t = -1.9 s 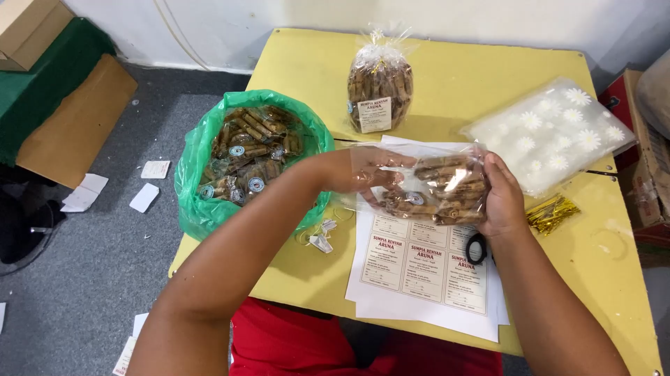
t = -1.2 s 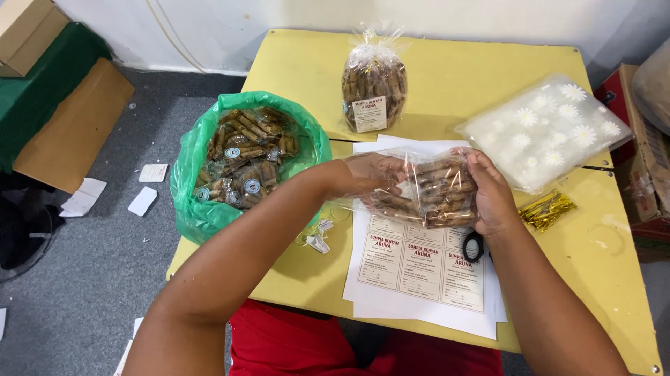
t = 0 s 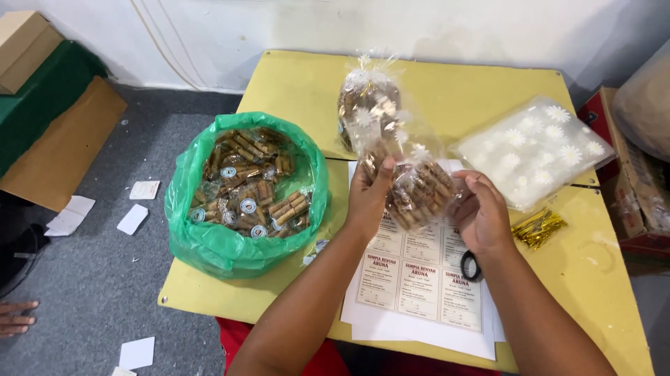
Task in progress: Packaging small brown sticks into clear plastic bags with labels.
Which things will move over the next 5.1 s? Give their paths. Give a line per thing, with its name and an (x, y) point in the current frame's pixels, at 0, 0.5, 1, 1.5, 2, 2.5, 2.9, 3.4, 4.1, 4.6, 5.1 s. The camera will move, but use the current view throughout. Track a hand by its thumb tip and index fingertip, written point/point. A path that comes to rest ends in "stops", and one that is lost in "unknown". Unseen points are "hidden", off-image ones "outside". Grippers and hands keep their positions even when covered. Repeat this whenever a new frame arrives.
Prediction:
clear daisy-print bag of brown sticks: (410, 183) (421, 181) (424, 184) (408, 170) (422, 182) (420, 184) (417, 185) (402, 171) (432, 183) (428, 191) (429, 190)
left hand: (388, 165)/(388, 160) (421, 194)/(404, 152) (423, 203)/(404, 171) (413, 188)/(393, 163) (421, 193)/(408, 172) (415, 190)/(406, 173) (417, 189)/(398, 169) (401, 180)/(390, 154) (344, 147)/(358, 138) (400, 186)/(412, 173) (394, 190)/(406, 187)
right hand: (473, 181)/(463, 176) (455, 187)/(442, 174) (466, 180)/(450, 175) (464, 182)/(438, 168) (452, 187)/(446, 178) (470, 179)/(453, 168) (454, 202)/(438, 192) (444, 190)/(424, 181) (501, 174)/(471, 160) (488, 172)/(458, 165) (485, 168)/(461, 163)

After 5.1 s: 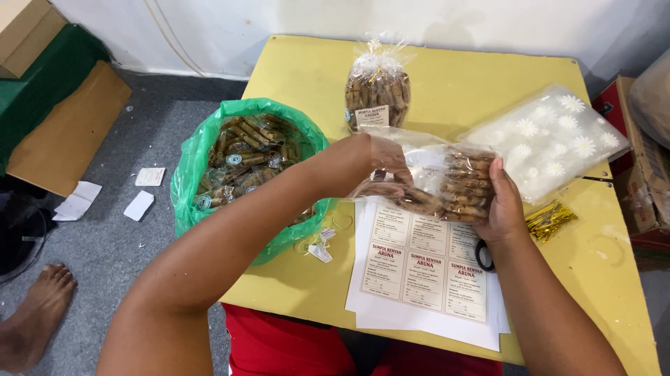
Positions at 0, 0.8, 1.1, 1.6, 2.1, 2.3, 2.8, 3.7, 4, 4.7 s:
small wrapped packet of brown sticks: (293, 196) (293, 196) (300, 195) (295, 139) (367, 165) (380, 169) (405, 187) stops
left hand: (401, 179)/(413, 176) (317, 177)/(310, 179) (305, 203)/(300, 181) (314, 145)/(311, 124) (350, 154)/(354, 145) (363, 157)/(372, 152) (375, 174)/(389, 168) (328, 168)/(330, 174) (303, 190)/(301, 170) (295, 170)/(296, 168)

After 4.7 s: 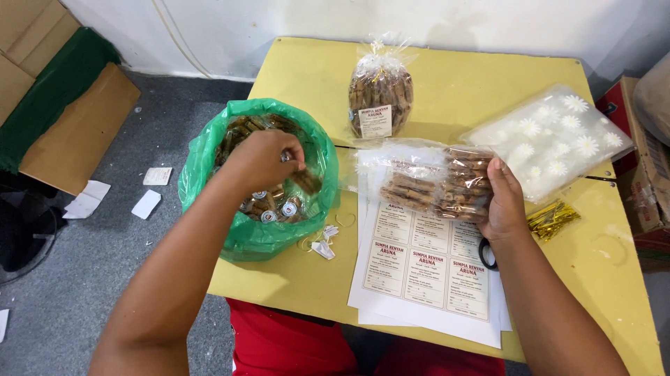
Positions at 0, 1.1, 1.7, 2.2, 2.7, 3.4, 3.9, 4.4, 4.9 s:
small wrapped packet of brown sticks: (300, 175) (383, 166) (410, 178) (412, 177) (413, 176) (414, 177) hidden hidden hidden
left hand: (299, 167)/(300, 166) (369, 167)/(371, 159) (377, 173)/(399, 170) (356, 174)/(384, 173) (268, 174)/(250, 150) (260, 167)/(233, 138) (275, 154)/(231, 128) (280, 175)/(253, 140) (291, 182)/(264, 140)

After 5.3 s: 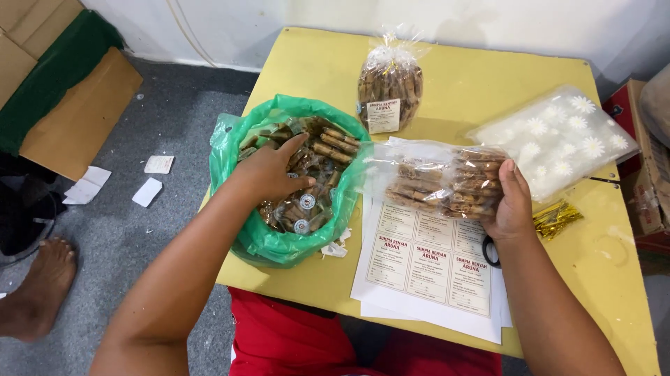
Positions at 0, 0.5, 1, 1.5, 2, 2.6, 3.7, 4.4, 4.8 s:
green plastic bag of stick packets: (288, 178) (286, 183) (287, 180) (277, 179) stops
small wrapped packet of brown sticks: hidden hidden hidden hidden (305, 135) (341, 143) (341, 142) (386, 155) (414, 166)
left hand: (314, 179)/(302, 136) (291, 164)/(278, 142) (335, 166)/(348, 132) (307, 152)/(306, 129) (315, 135)/(307, 126) (345, 143)/(340, 134) (332, 132)/(338, 126) (367, 152)/(367, 137) (386, 162)/(393, 152)

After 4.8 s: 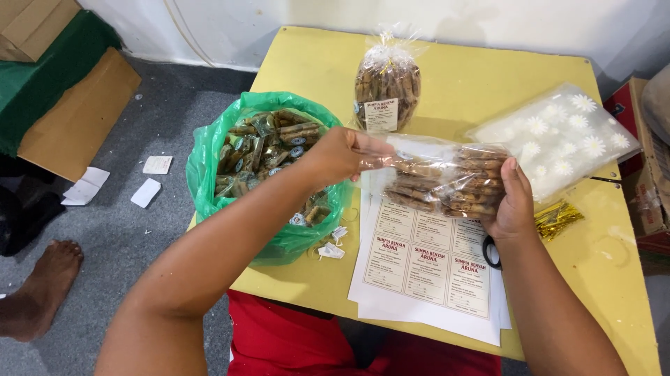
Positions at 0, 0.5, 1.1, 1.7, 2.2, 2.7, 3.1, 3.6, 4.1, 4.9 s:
small wrapped packet of brown sticks: (411, 165) (422, 168) (426, 165) (423, 164) hidden hidden hidden hidden hidden hidden
small wrapped packet of brown sticks: hidden hidden hidden (302, 133) (297, 140) (319, 145) (358, 151) (390, 148) (418, 156) (423, 159)
left hand: (383, 161)/(391, 150) (385, 167)/(409, 154) (304, 139)/(302, 121) (303, 141)/(301, 125) (298, 151)/(292, 130) (309, 151)/(318, 126) (351, 153)/(348, 140) (369, 144)/(376, 137) (380, 145)/(402, 139) (368, 139)/(365, 136)

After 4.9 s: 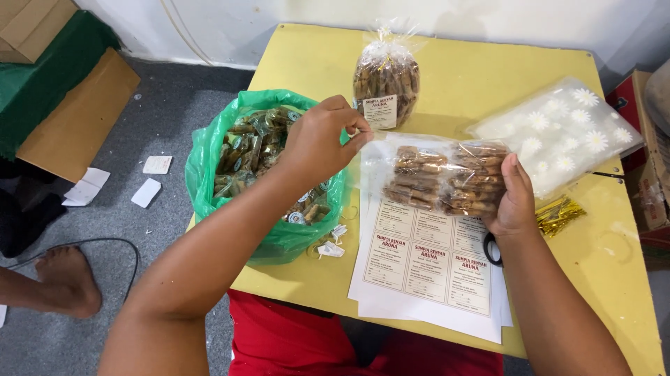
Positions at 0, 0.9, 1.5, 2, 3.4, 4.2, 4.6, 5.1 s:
clear daisy-print bag of brown sticks: (440, 175) (438, 176) (438, 178) (438, 177) (440, 175) (449, 161) (465, 146) (416, 154)
small wrapped packet of brown sticks: hidden hidden (309, 145) (306, 145) (413, 146) (433, 128) (453, 110) (411, 117)
left hand: (365, 137)/(362, 135) (300, 138)/(289, 115) (316, 149)/(309, 133) (305, 152)/(307, 134) (362, 138)/(385, 136) (357, 138)/(351, 134) (430, 153)/(404, 154) (401, 137)/(385, 125)
right hand: (510, 157)/(489, 145) (507, 154)/(484, 148) (506, 154)/(487, 147) (505, 156)/(486, 147) (509, 156)/(487, 144) (526, 149)/(494, 144) (545, 148)/(506, 139) (481, 163)/(474, 155)

